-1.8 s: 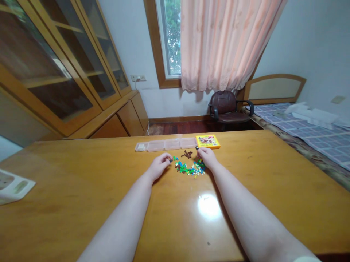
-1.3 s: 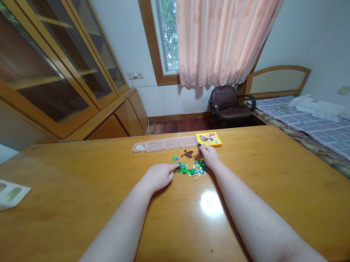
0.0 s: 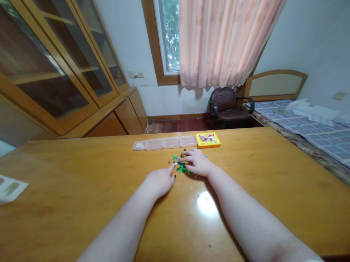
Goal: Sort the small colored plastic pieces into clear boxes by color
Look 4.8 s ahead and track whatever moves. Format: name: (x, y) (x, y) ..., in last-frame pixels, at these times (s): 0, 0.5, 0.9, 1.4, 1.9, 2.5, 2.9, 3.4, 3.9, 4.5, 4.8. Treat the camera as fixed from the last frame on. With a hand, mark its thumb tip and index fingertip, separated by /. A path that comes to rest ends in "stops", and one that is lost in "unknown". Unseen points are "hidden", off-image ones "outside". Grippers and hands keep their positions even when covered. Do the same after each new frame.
left hand: (174, 176)/(174, 164) (175, 175)/(176, 165) (176, 176)/(177, 165) (175, 175)/(176, 168) (177, 179)/(178, 174) (176, 174)/(178, 163) (177, 176)/(178, 167) (176, 171)/(179, 162) (177, 173)/(178, 162) (176, 174)/(173, 163) (179, 175)/(178, 164)

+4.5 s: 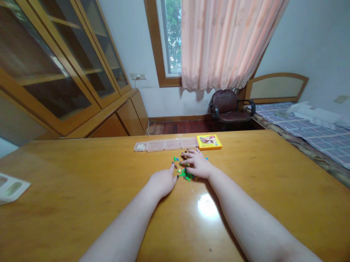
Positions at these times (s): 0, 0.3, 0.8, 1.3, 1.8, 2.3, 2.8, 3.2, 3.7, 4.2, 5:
left hand: (177, 175)/(174, 164) (180, 177)/(178, 166) (179, 173)/(175, 161) (176, 167)/(177, 160) (176, 169)/(178, 161) (178, 178)/(186, 170) (177, 179)/(183, 172) (179, 179)/(183, 179) (178, 179)/(182, 179) (179, 181)/(183, 182) (178, 184)/(186, 177)
right hand: (187, 170)/(181, 165) (188, 169)/(183, 169) (186, 170)/(180, 163) (182, 169)/(180, 162) (186, 161)/(184, 159) (188, 158)/(187, 165) (185, 165)/(188, 171) (184, 166)/(187, 172) (185, 167)/(186, 172) (186, 161)/(184, 164) (186, 164)/(192, 171)

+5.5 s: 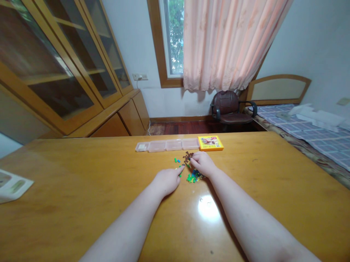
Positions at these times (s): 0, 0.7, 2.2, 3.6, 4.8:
left hand: (178, 177)/(184, 167) (193, 191)/(196, 176) (189, 182)/(187, 170) (196, 191)/(199, 173) (195, 190)/(200, 184)
right hand: (190, 160)/(193, 168) (192, 155)/(195, 165) (189, 161)/(193, 169) (194, 153)/(193, 160) (193, 153)/(193, 160)

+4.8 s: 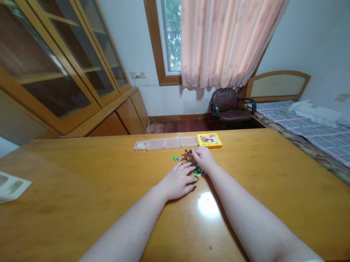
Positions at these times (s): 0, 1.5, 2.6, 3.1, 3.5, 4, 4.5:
left hand: (194, 188)/(199, 182) (192, 182)/(194, 168) (191, 179)/(191, 165) (189, 178)/(190, 165) (191, 180)/(191, 167) (187, 173)/(186, 172) (188, 174)/(190, 171)
right hand: (192, 151)/(192, 158) (193, 155)/(195, 163) (194, 161)/(198, 167) (194, 158)/(198, 165) (194, 160)/(197, 167) stops

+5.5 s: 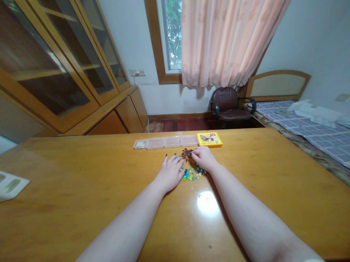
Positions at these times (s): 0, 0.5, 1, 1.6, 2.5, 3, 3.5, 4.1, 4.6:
pile of mixed green, blue and white plastic pieces: (192, 173) (196, 172) (195, 172) (197, 171) (194, 171) (192, 170) (192, 170) (185, 171) (182, 175)
left hand: (185, 170)/(185, 161) (191, 177)/(195, 170) (192, 180)/(194, 168) (196, 184)/(199, 170) (189, 175)/(187, 161) (186, 170)/(184, 158) (173, 156)/(172, 149) (178, 160)/(177, 152) (180, 161)/(183, 162)
right hand: (191, 154)/(194, 161) (193, 152)/(194, 158) (193, 150)/(193, 157) (193, 149)/(193, 157) (196, 146)/(195, 155) (203, 144)/(198, 149) (209, 145)/(206, 149) (192, 173)/(191, 163) (180, 187)/(184, 169)

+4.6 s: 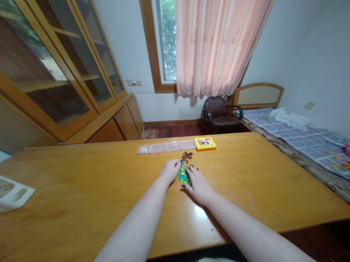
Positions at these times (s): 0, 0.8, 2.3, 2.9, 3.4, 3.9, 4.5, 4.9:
pile of small brown plastic pieces: (187, 156) (187, 156) (186, 157) (206, 157) (208, 157) stops
left hand: (182, 163)/(184, 163) (172, 154)/(172, 157) (173, 153)/(174, 155) stops
right hand: (183, 185)/(186, 169) (177, 184)/(175, 170) (183, 170)/(179, 159) (200, 164)/(202, 153) (182, 173)/(179, 162) (201, 168)/(200, 157) (205, 160)/(221, 154) (203, 154)/(220, 150)

